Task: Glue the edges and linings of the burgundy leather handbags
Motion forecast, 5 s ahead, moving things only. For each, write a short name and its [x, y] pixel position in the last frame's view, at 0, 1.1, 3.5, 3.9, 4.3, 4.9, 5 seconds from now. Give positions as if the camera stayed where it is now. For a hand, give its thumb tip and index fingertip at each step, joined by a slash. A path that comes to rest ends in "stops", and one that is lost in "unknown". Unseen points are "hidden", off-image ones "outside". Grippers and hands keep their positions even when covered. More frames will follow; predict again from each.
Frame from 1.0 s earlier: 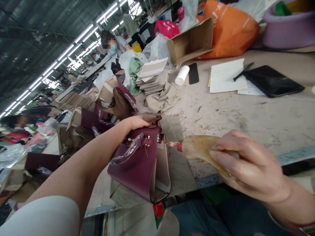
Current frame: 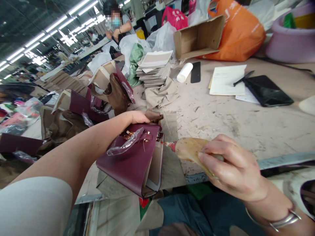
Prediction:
amber glue squeeze bottle with red nozzle: [193, 150] [192, 147] [179, 165] [178, 163] [178, 163] [173, 170] [175, 162]
burgundy leather handbag with brown lining: [134, 157] hidden [132, 151] [131, 150] stops
right hand: [206, 157]/[201, 163] [204, 153]/[201, 151] [190, 167]/[185, 169] [189, 164]/[184, 166] [190, 167]/[184, 169] [183, 168]/[178, 170] [184, 166]/[178, 167]

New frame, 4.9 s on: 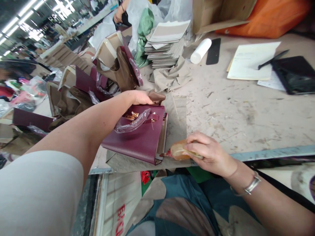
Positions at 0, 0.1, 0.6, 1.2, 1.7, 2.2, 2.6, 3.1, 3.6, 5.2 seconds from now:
amber glue squeeze bottle with red nozzle: [181, 151] [184, 143] [190, 140] [179, 144] [181, 147] [183, 146] [185, 145] [183, 147] [185, 145] [174, 166]
burgundy leather handbag with brown lining: [137, 131] [137, 132] [136, 124] [131, 135] [128, 141] [128, 146] [128, 152] [130, 153] [130, 152] [128, 156]
left hand: [157, 108]/[162, 106] [156, 108]/[160, 106] [152, 98]/[155, 95] [138, 111]/[140, 101] [138, 117]/[137, 110] unknown
right hand: [191, 150]/[187, 151] [192, 148]/[187, 148] [196, 141]/[195, 139] [189, 148]/[184, 151] [188, 146]/[187, 147] [188, 143]/[190, 144] [190, 144]/[191, 145] [185, 139]/[188, 140] [189, 141]/[190, 142] [181, 175]/[178, 179]

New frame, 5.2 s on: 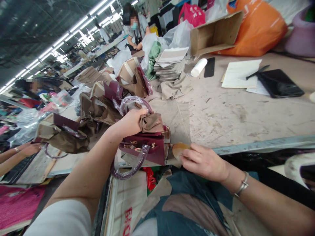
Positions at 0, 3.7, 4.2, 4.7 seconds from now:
amber glue squeeze bottle with red nozzle: [180, 152] hidden [228, 117] [225, 112]
burgundy leather handbag with brown lining: [145, 141] [87, 142] [82, 140] [82, 140]
left hand: [154, 126]/[152, 121] [69, 158]/[74, 154] [110, 175]/[105, 173] [176, 161]/[172, 151]

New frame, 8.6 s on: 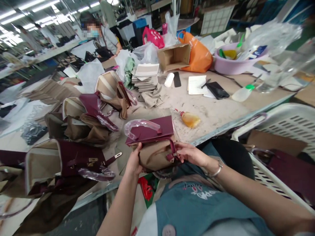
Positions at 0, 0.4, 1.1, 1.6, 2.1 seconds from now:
burgundy leather handbag with brown lining: [152, 141] [156, 140] [165, 139] [163, 142] [159, 145]
left hand: [143, 143]/[147, 143] [147, 142]/[152, 143] [152, 159]/[143, 151] [164, 162]/[159, 154] [167, 156]/[169, 155]
right hand: [175, 153]/[170, 149] [165, 158]/[164, 148] [165, 145]/[164, 137] [166, 152]/[165, 154] [163, 154]/[162, 155]

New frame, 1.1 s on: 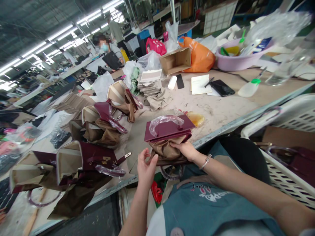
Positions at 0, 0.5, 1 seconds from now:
burgundy leather handbag with brown lining: [168, 136] [167, 139] [163, 143]
left hand: [157, 155]/[149, 149] [168, 158]/[164, 152] [171, 152]/[174, 152]
right hand: [169, 143]/[169, 135] [171, 150]/[170, 152] [168, 152]/[167, 152]

